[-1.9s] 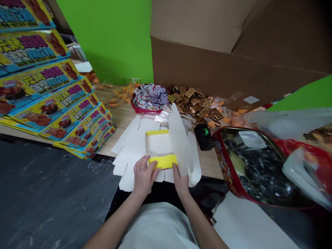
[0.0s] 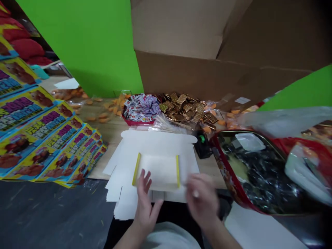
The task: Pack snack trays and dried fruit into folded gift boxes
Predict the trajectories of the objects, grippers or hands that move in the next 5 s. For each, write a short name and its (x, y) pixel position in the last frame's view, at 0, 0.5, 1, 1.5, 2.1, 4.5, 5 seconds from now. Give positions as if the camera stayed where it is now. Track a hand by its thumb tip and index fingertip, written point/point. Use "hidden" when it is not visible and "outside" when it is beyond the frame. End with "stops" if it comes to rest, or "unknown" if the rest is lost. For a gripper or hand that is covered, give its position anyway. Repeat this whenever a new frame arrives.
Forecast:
silver foil tray: hidden (257, 142) (265, 138) (156, 167) (149, 168) (148, 164) (148, 164)
small wrapped black round piece: hidden hidden hidden (232, 153) (169, 176) (165, 175) (165, 175)
left hand: (158, 196)/(143, 177) (166, 194)/(164, 181) (178, 190)/(184, 176) (152, 183)/(156, 182) (155, 191)/(155, 178) unknown
right hand: (178, 185)/(174, 177) (232, 151)/(228, 151) (256, 150)/(252, 151) (228, 155)/(233, 159) (170, 176)/(171, 174) (219, 128)/(227, 119) (237, 138)/(240, 141)

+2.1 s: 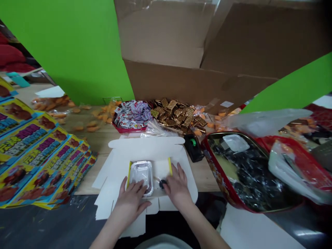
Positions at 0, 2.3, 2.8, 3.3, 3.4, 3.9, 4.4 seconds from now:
clear plastic mold tray: hidden (233, 140) (235, 139) (221, 125) (212, 124) (178, 114) (179, 153)
right hand: (163, 184)/(164, 181) (207, 131)/(214, 123) (224, 140)/(228, 143) (211, 140)/(204, 132) (202, 136)/(197, 130) (171, 122)/(171, 123) (168, 187)/(162, 187)

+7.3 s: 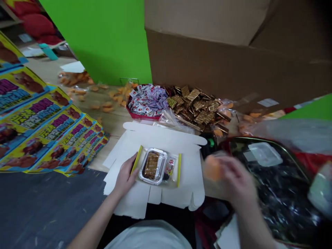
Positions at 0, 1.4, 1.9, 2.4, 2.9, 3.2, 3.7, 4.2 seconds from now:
yellow printed gift box with white interior: (159, 167) (161, 164) (161, 164) (161, 164) (161, 164) (161, 164) (161, 164) (160, 182)
clear packet of orange dried fruit: (213, 168) (168, 160) (168, 160) (168, 160) (168, 160) (168, 160) (168, 160) hidden
clear packet with two orange pieces: hidden hidden (110, 96) (131, 124) (164, 168) (163, 168) (166, 171) hidden
left hand: (138, 167)/(137, 154) (124, 105)/(123, 101) (122, 98)/(120, 100) unknown

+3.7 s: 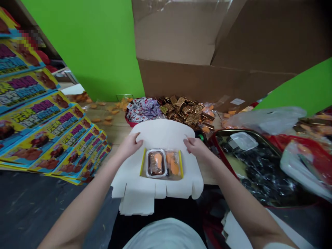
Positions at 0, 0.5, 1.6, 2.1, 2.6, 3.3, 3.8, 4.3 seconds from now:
yellow printed gift box with white interior: (162, 161) (163, 178) (161, 160) (166, 163) (163, 159) (165, 156) (165, 156) (170, 156)
left hand: (142, 141)/(142, 137) (143, 188)/(148, 172) (140, 155)/(134, 144) (146, 174)/(145, 153) (156, 170)/(157, 149) (155, 162)/(162, 151) (155, 162)/(161, 150) (156, 165)/(160, 159)
right hand: (184, 141)/(183, 147) (182, 193)/(181, 170) (181, 161)/(178, 149) (181, 162)/(180, 148) (174, 162)/(167, 154) (206, 141)/(206, 142) (214, 149)/(214, 152) (202, 160)/(199, 160)

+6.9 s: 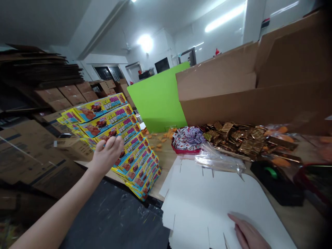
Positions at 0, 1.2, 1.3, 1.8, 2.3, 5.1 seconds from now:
left hand: (118, 147)/(125, 141) (138, 157)/(135, 143) (138, 158)/(135, 143) (149, 179)/(154, 169) (151, 190)/(156, 180) (190, 172)/(192, 174)

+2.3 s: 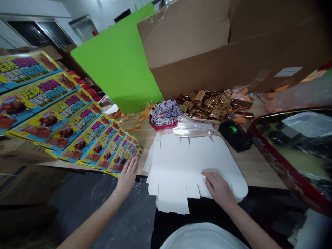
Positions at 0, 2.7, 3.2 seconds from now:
left hand: (132, 173)/(137, 161) (168, 146)/(170, 147) (176, 150)/(174, 150)

